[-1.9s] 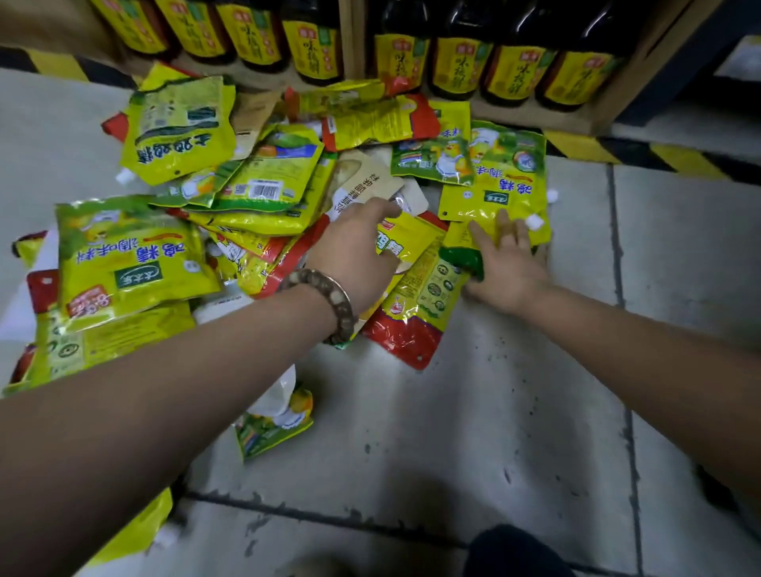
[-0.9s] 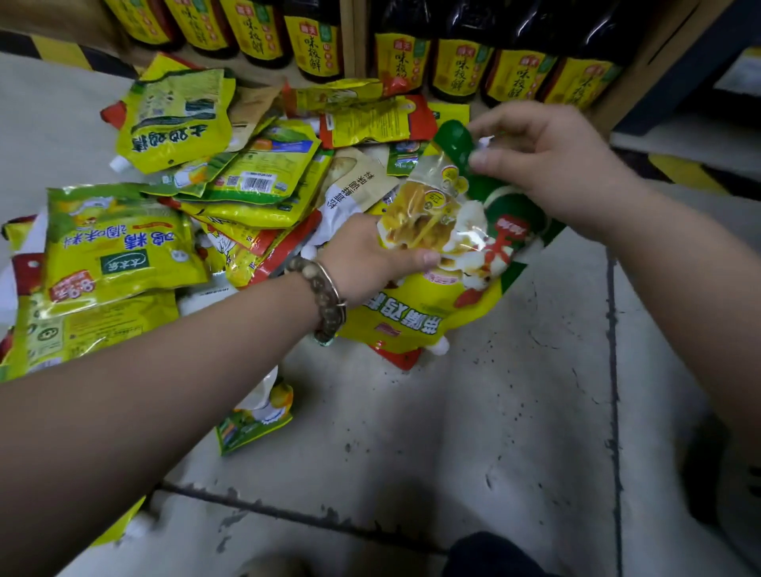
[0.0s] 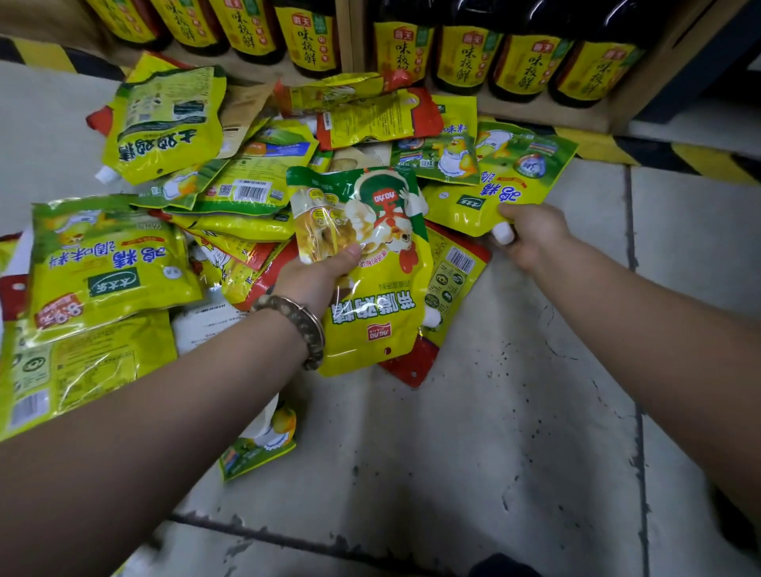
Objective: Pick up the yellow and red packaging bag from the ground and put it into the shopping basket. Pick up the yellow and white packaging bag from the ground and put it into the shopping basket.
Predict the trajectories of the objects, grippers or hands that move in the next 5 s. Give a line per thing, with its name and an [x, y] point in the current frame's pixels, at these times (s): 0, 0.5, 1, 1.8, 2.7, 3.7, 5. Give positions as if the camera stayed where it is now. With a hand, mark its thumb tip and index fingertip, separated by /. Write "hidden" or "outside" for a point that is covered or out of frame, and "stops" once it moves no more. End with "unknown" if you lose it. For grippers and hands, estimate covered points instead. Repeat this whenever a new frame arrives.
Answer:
yellow and green Jiajia spout pouch: [366, 264] [343, 257] [291, 164] [259, 200] hidden hidden hidden
yellow and green Totole spout pouch: [502, 178] [538, 162] [413, 187] [359, 244] [338, 248] hidden hidden
small green and yellow seasoning bag: [440, 143] [440, 143] [440, 143] [440, 143] [425, 130] hidden hidden
left hand: [375, 232]/[343, 256] [331, 221]/[323, 255] [334, 154]/[355, 198] [355, 219]/[328, 244] [335, 231]/[322, 249] unknown
right hand: [492, 210]/[500, 205] [567, 184]/[579, 142] [466, 234]/[469, 156] [477, 189]/[481, 198] [449, 174]/[454, 150] unknown

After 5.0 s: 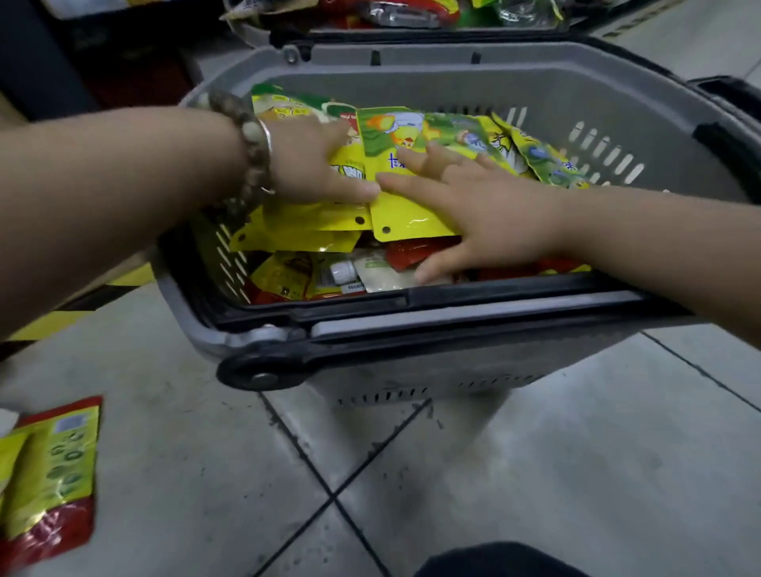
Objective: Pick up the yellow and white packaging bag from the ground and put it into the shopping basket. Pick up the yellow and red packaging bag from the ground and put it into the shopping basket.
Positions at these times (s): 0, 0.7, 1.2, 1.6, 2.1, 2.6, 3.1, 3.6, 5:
yellow and green Jiajia spout pouch: hidden [343, 172] [335, 185] stops
yellow and green Totole spout pouch: hidden [441, 155] [447, 171] stops

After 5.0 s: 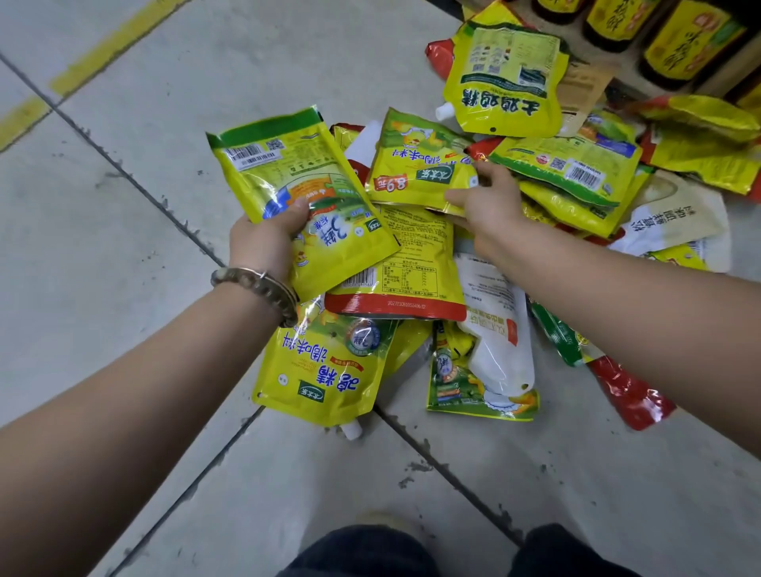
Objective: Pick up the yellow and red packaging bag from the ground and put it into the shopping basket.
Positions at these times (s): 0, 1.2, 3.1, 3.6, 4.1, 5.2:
yellow bag with blue and orange picture: [304, 200] [296, 236] hidden hidden hidden hidden
yellow and green bag with 8.9 price label: [422, 164] [296, 186] hidden hidden hidden hidden
left hand: [310, 189]/[260, 210] [307, 216]/[307, 220] unknown
right hand: [444, 193]/[473, 165] [413, 216]/[465, 195] unknown

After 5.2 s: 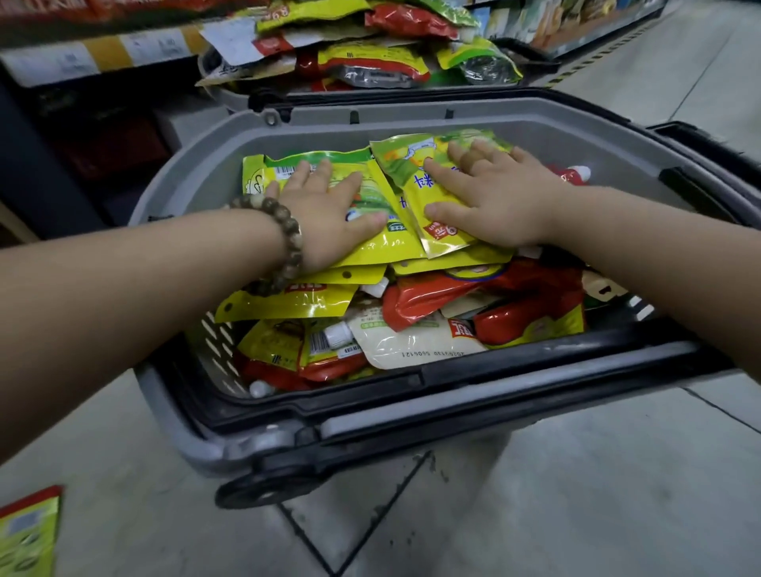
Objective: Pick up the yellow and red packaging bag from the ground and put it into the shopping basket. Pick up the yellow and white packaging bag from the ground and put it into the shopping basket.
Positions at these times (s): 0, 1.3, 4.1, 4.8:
left hand: [384, 214]/[359, 168] outside outside outside
right hand: [425, 205]/[424, 156] outside outside outside

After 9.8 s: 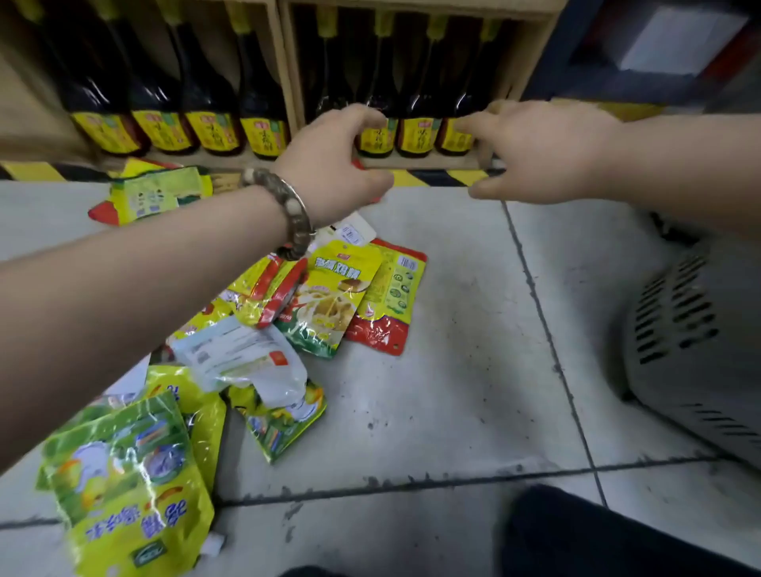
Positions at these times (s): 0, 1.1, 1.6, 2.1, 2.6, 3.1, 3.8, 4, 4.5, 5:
yellow and green Jiajia spout pouch: [331, 297] hidden hidden hidden [179, 328] [180, 329] [228, 327] [171, 322] [118, 314] [119, 329]
yellow and red rooster spout pouch: [244, 303] [244, 303] [244, 303] [256, 302] [268, 301] [307, 257] [283, 264] [252, 297] [205, 298] [206, 316]
small yellow and red rooster pouch: [256, 276] [256, 276] [256, 276] [256, 276] [256, 276] [256, 276] [256, 276] [256, 276] [256, 276] [250, 254]

